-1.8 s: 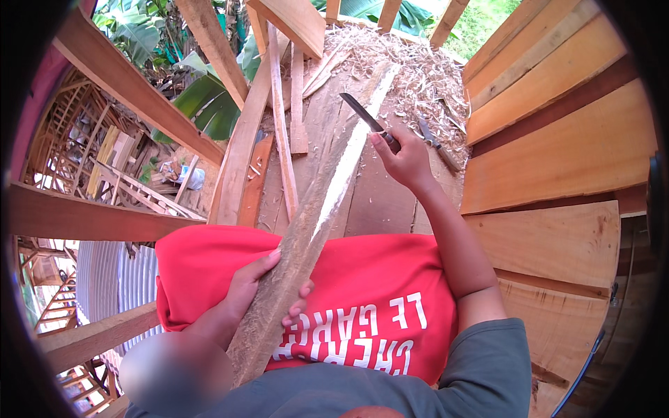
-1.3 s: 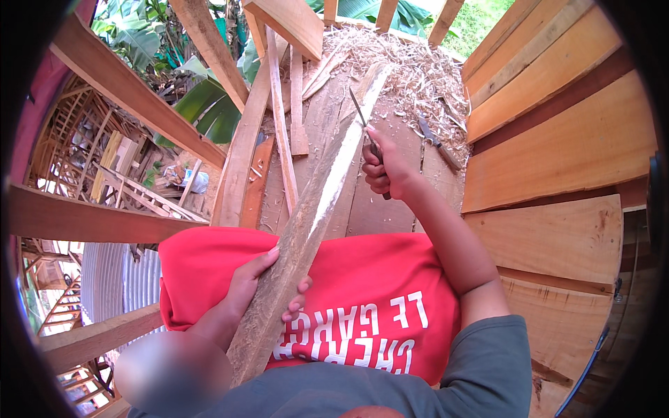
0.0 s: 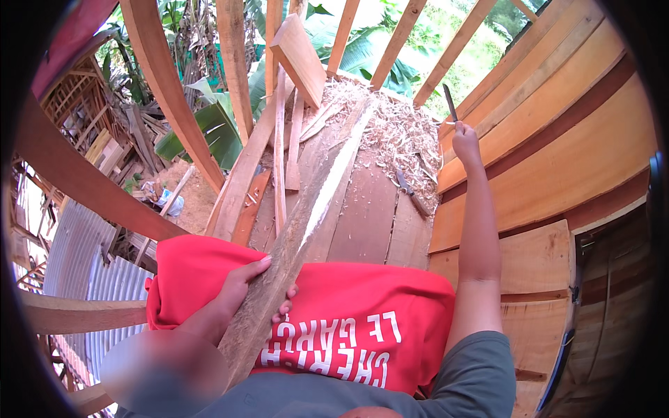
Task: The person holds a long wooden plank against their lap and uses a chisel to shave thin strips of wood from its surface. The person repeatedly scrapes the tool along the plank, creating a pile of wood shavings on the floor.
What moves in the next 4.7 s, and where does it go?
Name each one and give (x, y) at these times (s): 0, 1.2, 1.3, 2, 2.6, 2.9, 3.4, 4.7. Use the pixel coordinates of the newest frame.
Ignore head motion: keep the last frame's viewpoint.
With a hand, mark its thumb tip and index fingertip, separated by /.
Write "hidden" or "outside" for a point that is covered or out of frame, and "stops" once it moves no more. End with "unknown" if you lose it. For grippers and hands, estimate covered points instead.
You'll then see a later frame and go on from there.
long partly shaved wooden plank: (304, 222) (292, 222) (291, 222) (287, 221) stops
small knife with dark handle: (455, 117) (371, 204) (373, 197) (341, 216) (347, 175) (331, 229) (351, 210) (379, 210)
left hand: (267, 258)/(293, 273) (254, 251)/(285, 264) (254, 251)/(284, 263) (250, 250)/(280, 261) stops
right hand: (454, 122)/(454, 127) (383, 206)/(382, 197) (384, 206)/(383, 196) (359, 210)/(356, 204) (354, 193)/(351, 186) (352, 216)/(343, 210) (370, 204)/(367, 196) (396, 205)/(392, 197)

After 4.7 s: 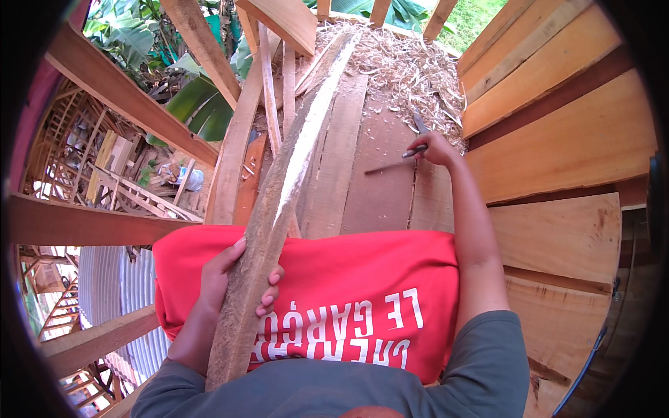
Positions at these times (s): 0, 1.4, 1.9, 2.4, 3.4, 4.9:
long partly shaved wooden plank: (278, 194) (278, 193) (266, 183) (260, 183) (263, 181) (261, 186)
small knife with dark handle: (398, 160) (414, 114) (362, 121) (336, 106) (331, 114) (341, 125)
left hand: (237, 236)/(276, 238) (238, 234)/(276, 237) (229, 227)/(265, 232) (221, 230)/(258, 234) stops
right hand: (417, 153)/(412, 144) (425, 135)/(423, 125) (382, 131)/(372, 119) (362, 120)/(348, 106) (348, 121)/(345, 114) (364, 131)/(358, 121)

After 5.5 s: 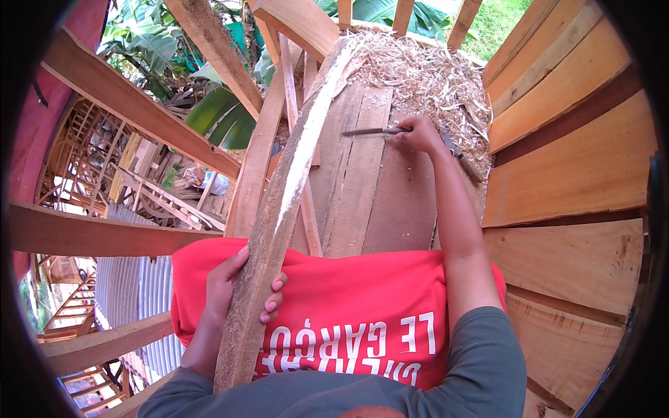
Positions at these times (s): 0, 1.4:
small knife with dark handle: (377, 131) (394, 121)
right hand: (402, 133)/(403, 124) (416, 127)/(417, 117)

